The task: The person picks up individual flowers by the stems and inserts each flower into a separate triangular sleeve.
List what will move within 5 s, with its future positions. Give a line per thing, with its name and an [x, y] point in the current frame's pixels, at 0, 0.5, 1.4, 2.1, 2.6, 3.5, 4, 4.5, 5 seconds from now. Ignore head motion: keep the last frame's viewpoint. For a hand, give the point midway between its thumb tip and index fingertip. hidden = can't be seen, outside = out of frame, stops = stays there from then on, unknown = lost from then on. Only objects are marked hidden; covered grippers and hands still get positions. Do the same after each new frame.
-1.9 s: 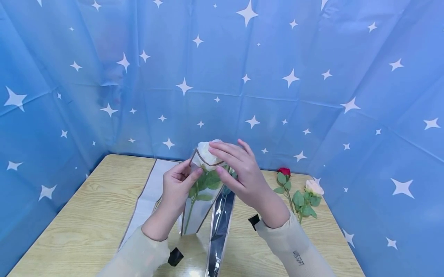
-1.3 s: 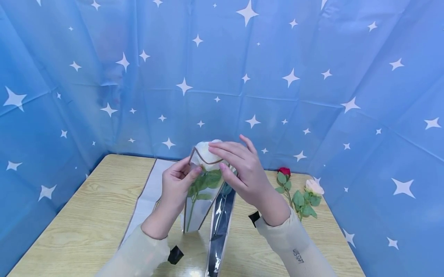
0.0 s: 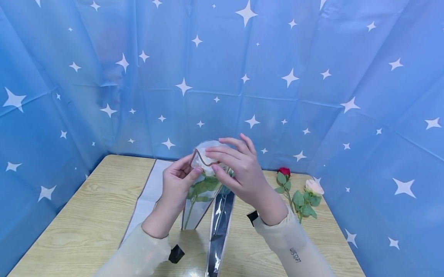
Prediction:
white rose: [205, 177] [205, 173] [200, 167] [210, 164] [237, 149] [241, 175] [243, 184] stops
white triangular sleeve: [198, 193] [200, 190] [202, 185] [209, 182] [230, 178] [232, 209] [235, 215] stops
left hand: [205, 160] [201, 157] [191, 147] [198, 150] [220, 203] [229, 214] [233, 218] stops
right hand: [215, 160] [230, 153] [222, 184] [230, 177] [250, 167] [255, 185] [257, 193] [257, 197] [259, 196]

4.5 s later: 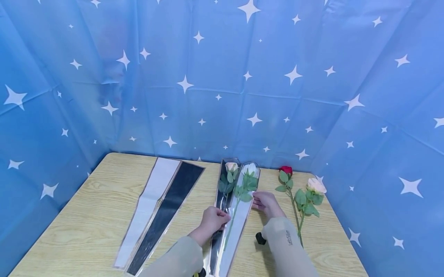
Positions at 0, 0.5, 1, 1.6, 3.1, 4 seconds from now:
left hand: [235, 219] [237, 219] [237, 218] [224, 208] [148, 197] [144, 179]
right hand: [259, 195] [261, 195] [262, 194] [262, 194] [266, 212] [259, 208]

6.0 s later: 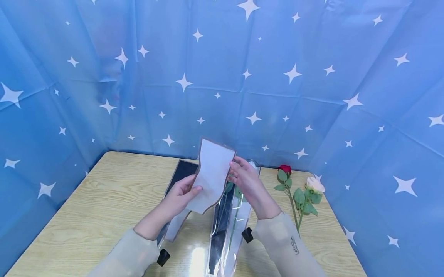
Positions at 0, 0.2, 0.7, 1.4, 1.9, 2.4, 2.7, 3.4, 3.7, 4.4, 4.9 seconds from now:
left hand: [209, 182] [210, 182] [212, 183] [213, 185] [216, 173] [214, 171] [213, 171] [210, 169] [211, 170] [210, 168] [206, 168]
right hand: [236, 159] [238, 157] [238, 156] [236, 154] [237, 153] [234, 154] [231, 156] [230, 160] [232, 162] [232, 164] [244, 171]

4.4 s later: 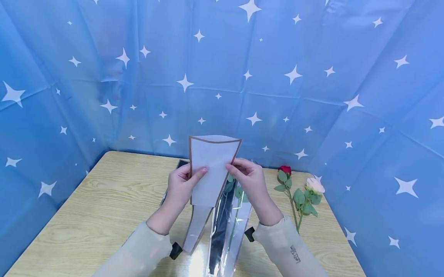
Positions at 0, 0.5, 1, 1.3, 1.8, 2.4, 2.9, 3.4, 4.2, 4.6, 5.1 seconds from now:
white triangular sleeve: [207, 189] [203, 187] [200, 186] [198, 186] [199, 186] [200, 186] [200, 186] [201, 187] [203, 189] [206, 189] [207, 191]
red rose: [287, 184] [287, 184] [287, 184] [287, 184] [287, 184] [284, 177] [286, 162] [289, 148] [295, 120] [320, 96] [366, 74]
left hand: [210, 168] [207, 168] [204, 168] [201, 167] [202, 167] [203, 168] [203, 168] [204, 168] [207, 170] [210, 172] [212, 174]
right hand: [233, 164] [245, 171] [280, 182] [291, 199] [302, 215] [300, 208] [294, 192] [290, 178] [280, 156] [281, 137] [300, 110]

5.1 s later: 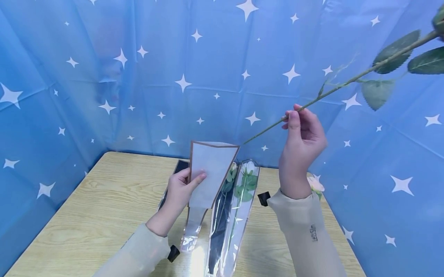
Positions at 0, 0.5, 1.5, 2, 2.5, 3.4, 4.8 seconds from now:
red rose: [361, 75] [353, 78] [290, 83] [268, 90] [256, 98] [261, 100] [254, 113]
right hand: [297, 110] [292, 107] [254, 123] [240, 133] [234, 140] [241, 133] [241, 134]

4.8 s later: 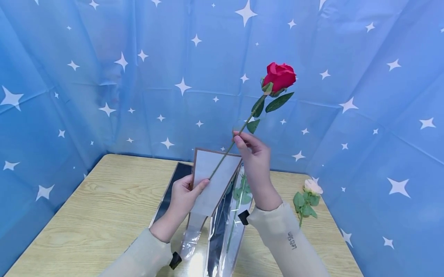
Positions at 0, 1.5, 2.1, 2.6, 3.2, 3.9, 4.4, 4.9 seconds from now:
red rose: [252, 115] [240, 122] [236, 125] [232, 127] [232, 128] [229, 133] [230, 136] [226, 139]
right hand: [240, 136] [235, 142] [232, 143] [231, 144] [231, 143] [230, 145] [232, 144] [229, 147]

